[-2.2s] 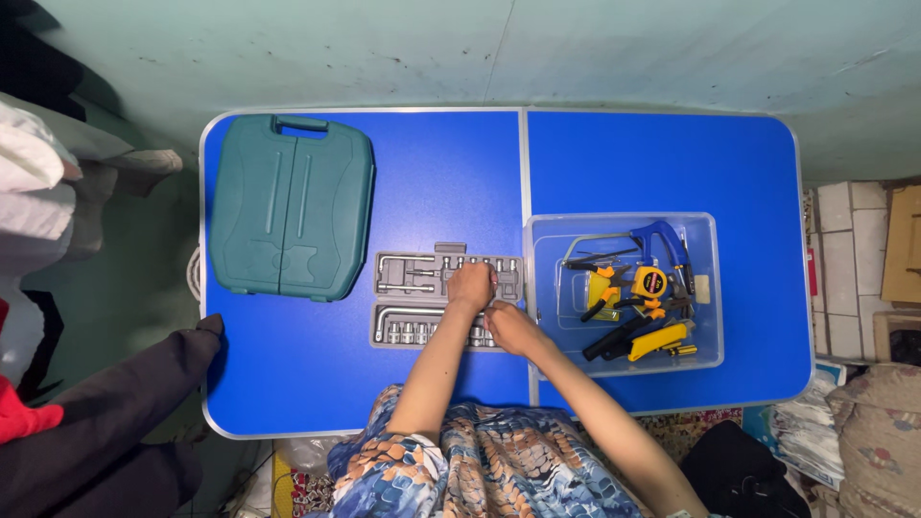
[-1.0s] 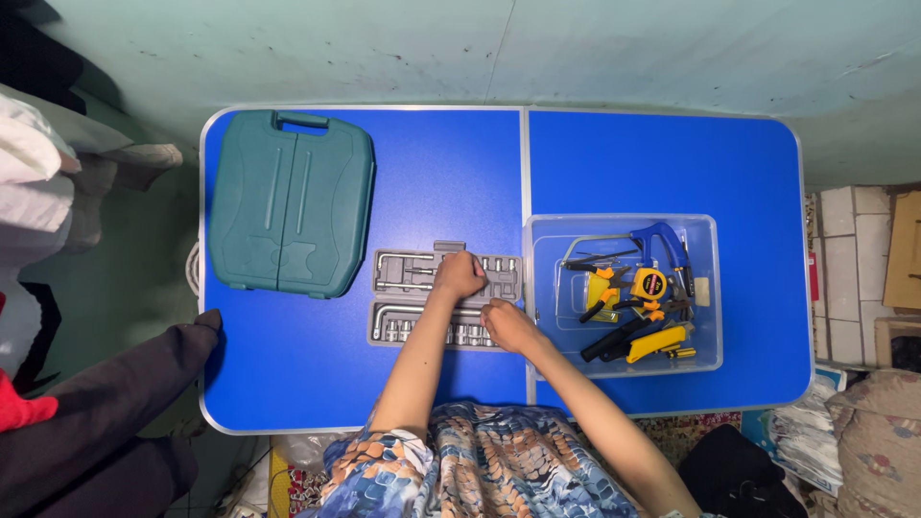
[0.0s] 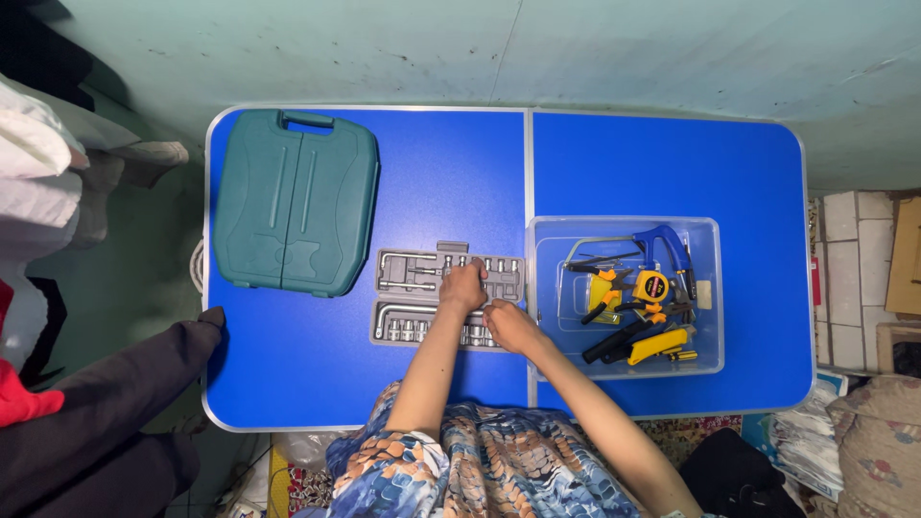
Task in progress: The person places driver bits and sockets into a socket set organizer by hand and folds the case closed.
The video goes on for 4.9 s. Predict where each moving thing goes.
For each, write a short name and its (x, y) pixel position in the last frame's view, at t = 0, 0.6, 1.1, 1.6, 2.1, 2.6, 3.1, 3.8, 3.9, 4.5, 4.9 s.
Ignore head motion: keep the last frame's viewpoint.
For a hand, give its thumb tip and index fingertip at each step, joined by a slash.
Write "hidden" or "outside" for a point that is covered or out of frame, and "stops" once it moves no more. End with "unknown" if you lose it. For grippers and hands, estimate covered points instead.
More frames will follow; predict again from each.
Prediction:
small metal driver bit: hidden hidden (471, 267) (482, 279) (437, 276) (465, 284) hidden hidden hidden hidden hidden
small metal driver bit: hidden hidden hidden hidden hidden hidden hidden (489, 276) (482, 269) (440, 279) (454, 284)
left hand: (477, 291)/(481, 276) (478, 291)/(476, 274) (474, 272)/(473, 266) (481, 288)/(480, 275) (432, 279)/(438, 271) (468, 286)/(466, 287) (469, 286)/(463, 277) (467, 273)/(465, 264) (478, 279)/(478, 264) (440, 279)/(438, 276) (451, 287)/(454, 280)
right hand: (492, 319)/(488, 323) (491, 319)/(489, 322) (489, 310)/(484, 313) (489, 278)/(487, 277) (498, 282)/(488, 283) (487, 306)/(496, 314) (489, 307)/(495, 311) (497, 274)/(486, 264) (493, 271)/(484, 259) (495, 305)/(488, 309) (489, 311)/(485, 301)

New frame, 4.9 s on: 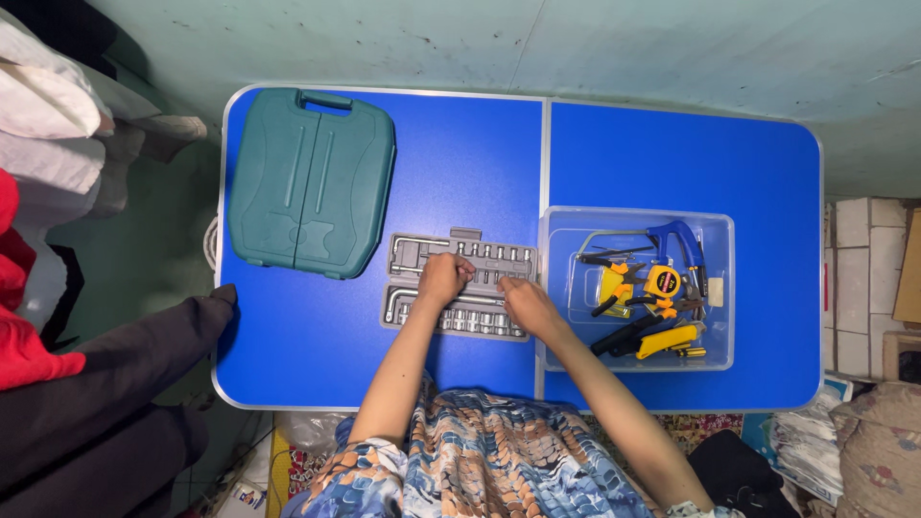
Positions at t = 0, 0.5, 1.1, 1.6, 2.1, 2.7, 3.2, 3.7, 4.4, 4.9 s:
small metal driver bit: (472, 273) (477, 271) (479, 270) (480, 273) (505, 277) (509, 279) hidden hidden hidden hidden
left hand: (469, 276)/(472, 269) (476, 272)/(476, 266) (478, 279)/(476, 269) (476, 278)/(477, 271) (503, 276)/(501, 275) (509, 284)/(505, 274) (521, 280)/(513, 274) (519, 279)/(511, 272) (510, 280)/(512, 264) (483, 272)/(483, 260)
right hand: (505, 301)/(502, 291) (511, 303)/(501, 286) (509, 306)/(502, 288) (506, 310)/(501, 290) (538, 290)/(528, 264) (530, 293)/(523, 283) (538, 284)/(535, 265) (538, 284)/(534, 268) (551, 318)/(549, 297) (553, 311)/(556, 300)

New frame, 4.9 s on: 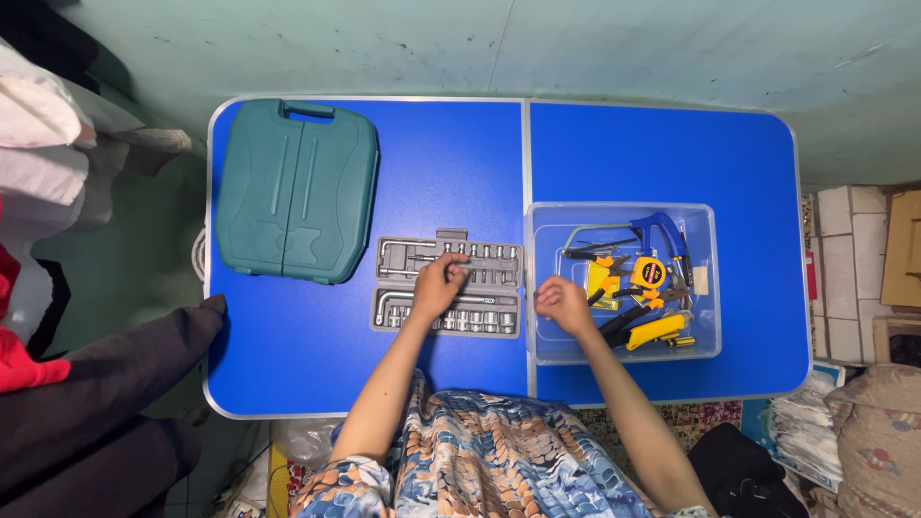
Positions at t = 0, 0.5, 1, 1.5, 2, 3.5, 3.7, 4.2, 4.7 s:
small chrome socket: (537, 294) (512, 268) (435, 271) (440, 269) (441, 272) (460, 268) hidden hidden hidden
left hand: (464, 272)/(465, 260) (507, 271)/(511, 263) (434, 272)/(432, 268) (439, 274)/(439, 266) (441, 277)/(441, 269) (463, 272)/(457, 268) (464, 267)/(457, 263) (461, 270)/(459, 261) (462, 299)/(458, 268)
right hand: (538, 307)/(541, 297) (517, 273)/(519, 267) (507, 273)/(507, 267) stops

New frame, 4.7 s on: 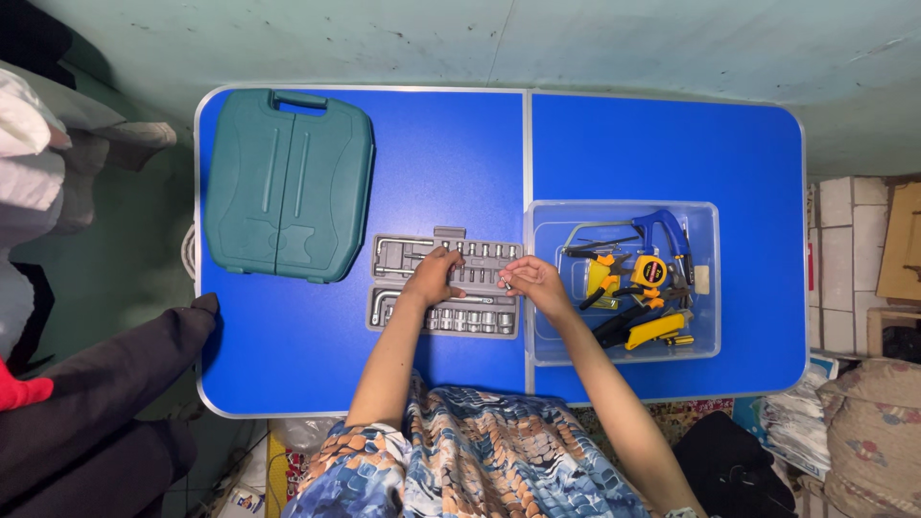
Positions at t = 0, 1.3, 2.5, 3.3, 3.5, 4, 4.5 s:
left hand: (464, 297)/(460, 265) (452, 268)/(449, 259) (435, 268)/(430, 265) (449, 269)/(447, 263) (456, 271)/(448, 265) (451, 277)/(451, 264) (453, 278)/(451, 271)
right hand: (508, 275)/(507, 270) (557, 247)/(550, 248) (535, 302)/(536, 293) stops

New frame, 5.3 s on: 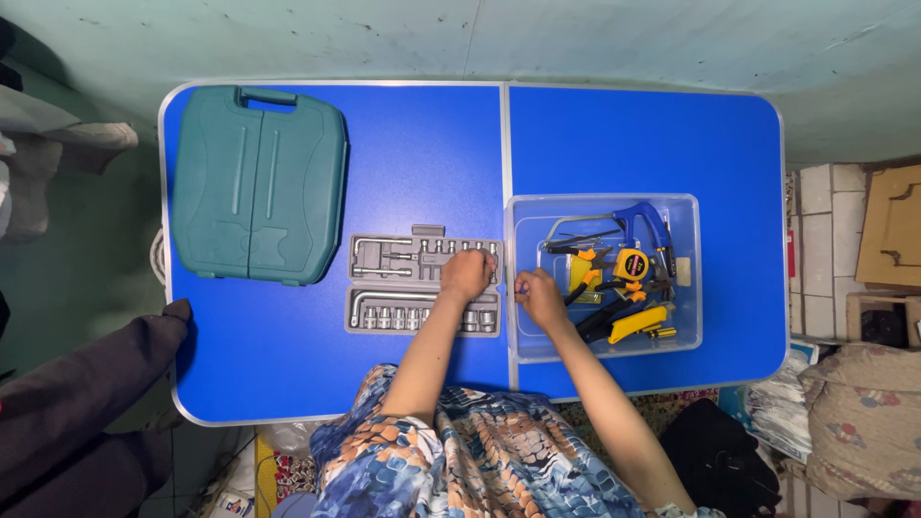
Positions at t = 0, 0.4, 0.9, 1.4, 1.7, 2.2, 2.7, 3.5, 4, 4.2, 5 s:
small chrome socket: (494, 263) (495, 264) (491, 249) (442, 249) (405, 272) (469, 265) (470, 263) (471, 261) (473, 262) (476, 264) (422, 266)
left hand: (490, 268)/(489, 266) (489, 275)/(490, 264) (492, 255)/(489, 248) (443, 252)/(440, 249) (404, 274)/(402, 268) (468, 269)/(468, 264) (468, 266)/(469, 255) (468, 261)/(470, 263) (470, 262)/(472, 260) (465, 261)/(471, 262) (418, 265)/(418, 265)
right hand: (515, 297)/(518, 288) (515, 297)/(519, 288) (527, 265)/(530, 263) (520, 237)/(519, 231) (516, 263)/(512, 253) (515, 271)/(515, 259) stops

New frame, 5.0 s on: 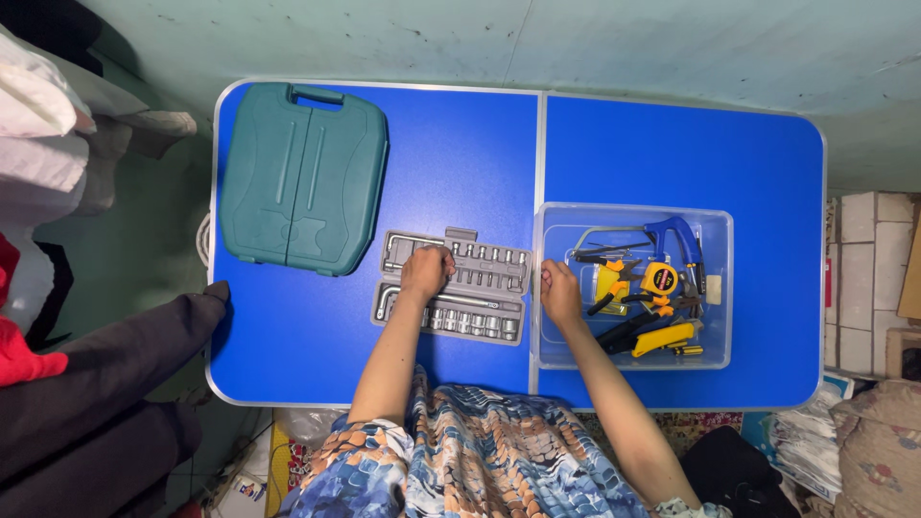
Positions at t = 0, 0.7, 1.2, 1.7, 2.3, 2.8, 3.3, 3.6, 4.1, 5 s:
small chrome socket: (452, 268) (462, 269) (458, 269) (462, 267) hidden hidden hidden hidden hidden (480, 256)
left hand: (449, 266)/(449, 266) (465, 270)/(456, 267) (458, 280)/(460, 268) (456, 278)/(458, 269) (457, 267)/(457, 267) (458, 268)/(459, 264) (458, 296)/(459, 265) (456, 294)/(457, 269) (457, 292)/(457, 274) (474, 259)/(474, 251)
right hand: (545, 279)/(542, 269) (543, 279)/(541, 270) (545, 280)/(541, 270) (544, 280)/(541, 270) (543, 280)/(541, 270) (542, 281)/(540, 271) (545, 280)/(541, 270) (544, 281)/(541, 270) (545, 279)/(543, 270) (488, 257)/(486, 254)

